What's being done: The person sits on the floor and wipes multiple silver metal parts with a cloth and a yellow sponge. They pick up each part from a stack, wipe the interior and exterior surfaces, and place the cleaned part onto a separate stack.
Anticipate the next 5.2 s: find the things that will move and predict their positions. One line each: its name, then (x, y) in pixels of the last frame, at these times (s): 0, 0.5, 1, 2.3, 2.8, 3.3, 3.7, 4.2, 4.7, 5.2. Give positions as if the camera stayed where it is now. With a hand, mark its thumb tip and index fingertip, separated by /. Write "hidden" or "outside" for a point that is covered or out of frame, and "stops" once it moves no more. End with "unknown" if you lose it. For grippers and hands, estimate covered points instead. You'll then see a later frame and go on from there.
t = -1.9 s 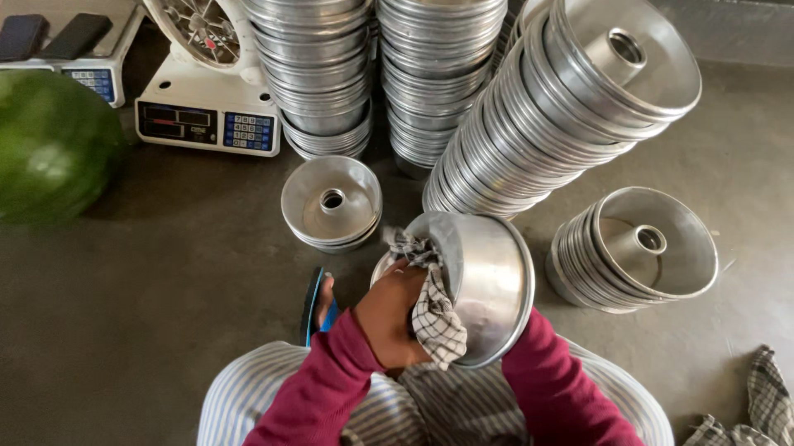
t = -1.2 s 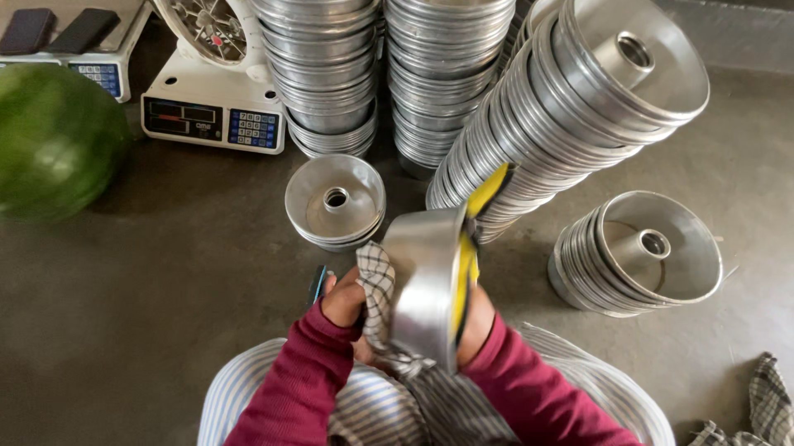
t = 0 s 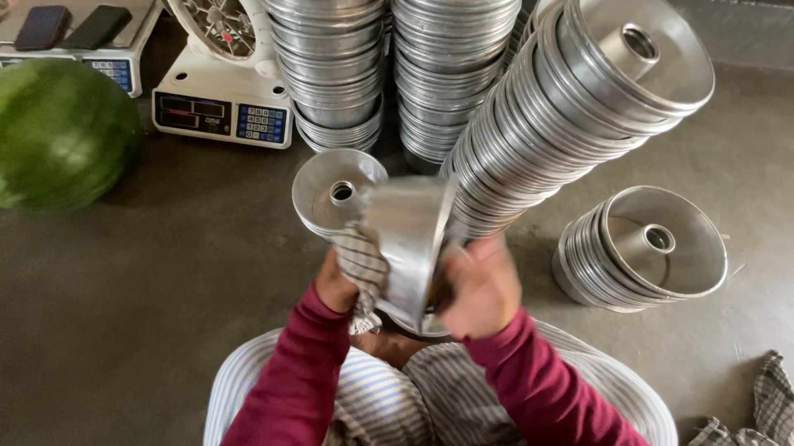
silver tube cake pan: (407, 250) (422, 224) (438, 230) (413, 239) (412, 236) (421, 285) (441, 258) (462, 228) (423, 197) (508, 273)
checkered cloth: (361, 266) (384, 261) (405, 258) (357, 261) (381, 252) (380, 273) (395, 254) (351, 259) (356, 246) (452, 259)
yellow and black sponge cloth: (440, 287) (481, 255) (492, 236) (432, 295) (461, 268) (449, 239) (494, 242) (556, 245) (492, 270) (625, 237)
left hand: (370, 268)/(368, 246) (386, 269)/(389, 241) (395, 273)/(399, 240) (367, 248)/(375, 218) (388, 269)/(387, 228) (374, 250)/(389, 239) (394, 272)/(394, 236) (322, 222)/(347, 209) (376, 246)/(385, 229) (456, 294)/(464, 270)
right hand: (418, 300)/(408, 250) (439, 267)/(439, 243) (474, 255)/(447, 232) (425, 314)/(430, 274) (416, 297)/(417, 263) (436, 282)/(427, 245) (432, 313)/(431, 275) (524, 259)/(495, 236) (452, 295)/(461, 261) (579, 297)/(569, 256)

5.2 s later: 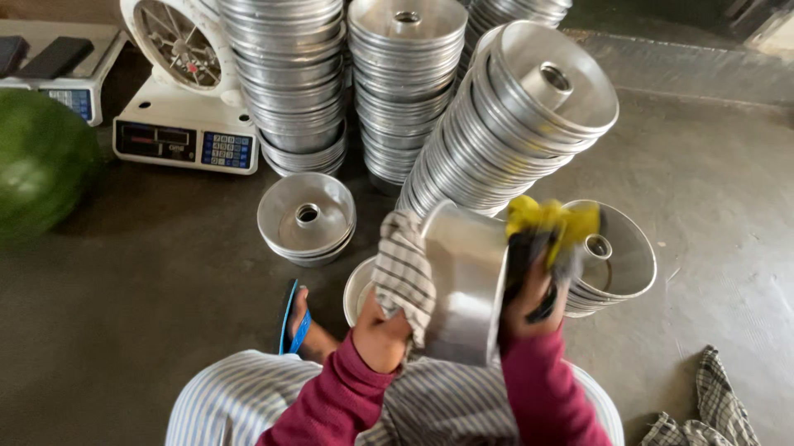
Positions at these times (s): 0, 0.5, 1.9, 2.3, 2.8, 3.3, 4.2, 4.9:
silver tube cake pan: (459, 282) (581, 286) (609, 245) stops
silver tube cake pan: (305, 214) (305, 214) (305, 214) (303, 210) (304, 212) (292, 192) (310, 196) (302, 190)
checkered cloth: (404, 273) (584, 317) (205, 240) (250, 212) (251, 210) (235, 217) (236, 220) (242, 232)
yellow and black sponge cloth: (546, 242) (558, 278) (377, 232) (364, 204) (361, 233) (350, 218) (364, 228) (455, 242)
left hand: (410, 306)/(416, 282) (548, 365)/(539, 336) (195, 234)/(201, 234) (270, 229)/(258, 231) (264, 228)/(256, 228) (234, 213)/(235, 220) (236, 223)/(243, 225) (226, 215)/(260, 191)
right hand: (510, 298)/(502, 262) (646, 284)/(609, 266) (365, 221)/(387, 210) (354, 202)/(361, 192) (354, 207)/(362, 198) (344, 198)/(354, 179) (357, 213)/(368, 203) (443, 222)/(431, 213)

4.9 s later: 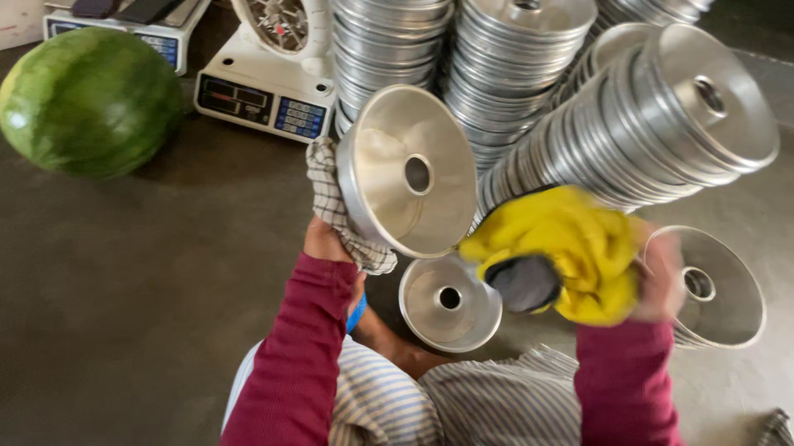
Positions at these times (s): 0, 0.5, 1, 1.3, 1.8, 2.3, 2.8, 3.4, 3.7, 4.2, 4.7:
silver tube cake pan: (407, 172) (443, 206) (556, 313) (477, 300) (487, 311) (468, 269) (495, 277) (473, 304) (515, 297) (498, 299) (482, 297)
checkered cloth: (333, 204) (366, 218) (514, 323) (446, 271) (443, 250) (429, 238) (427, 273) (430, 271) (444, 301) (429, 295) (420, 294)
yellow and black sponge cloth: (552, 254) (712, 295) (570, 326) (501, 341) (486, 323) (513, 260) (517, 289) (486, 349) (495, 337) (510, 317) (524, 297)
left hand: (324, 184)/(354, 165) (368, 217)/(393, 203) (492, 356)/(479, 317) (458, 282)/(478, 266) (445, 256)/(458, 244) (453, 263)/(457, 242) (440, 275)/(452, 238) (428, 287)/(436, 252) (416, 311)/(437, 271) (433, 313)/(439, 268) (429, 283)/(442, 259)
right hand: (546, 231)/(528, 219) (509, 264)/(503, 236) (527, 289)/(516, 254) (459, 303)/(451, 265) (478, 287)/(471, 254) (475, 261)/(471, 228) (486, 268)/(477, 237) (455, 290)/(449, 257) (512, 270)/(501, 242) (494, 275)/(484, 247) (476, 296)/(465, 267)

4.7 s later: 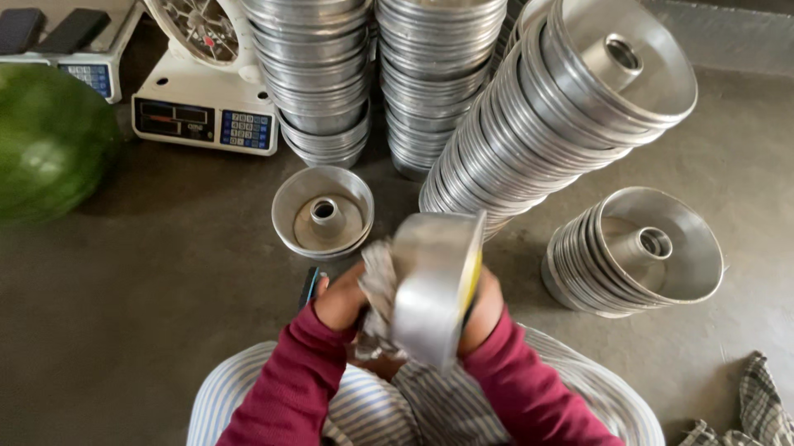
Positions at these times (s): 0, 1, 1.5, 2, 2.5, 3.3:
silver tube cake pan: (434, 287) (384, 236) (424, 265) (435, 249) (449, 255) (415, 252)
checkered cloth: (377, 291) (324, 270) (375, 273) (403, 268) (410, 268) (347, 254)
yellow and black sponge cloth: (471, 282) (520, 244) (455, 286) (483, 246) (499, 246) (407, 320)
left hand: (383, 279)/(397, 253) (315, 232)/(325, 224) (379, 281)/(375, 262) (390, 284)/(384, 245) (399, 301)/(407, 254) (361, 257)/(364, 227)
right hand: (423, 288)/(411, 260) (467, 241)/(451, 218) (409, 301)/(393, 294) (462, 240)/(433, 236) (456, 264)/(437, 236) (397, 337)/(391, 313)

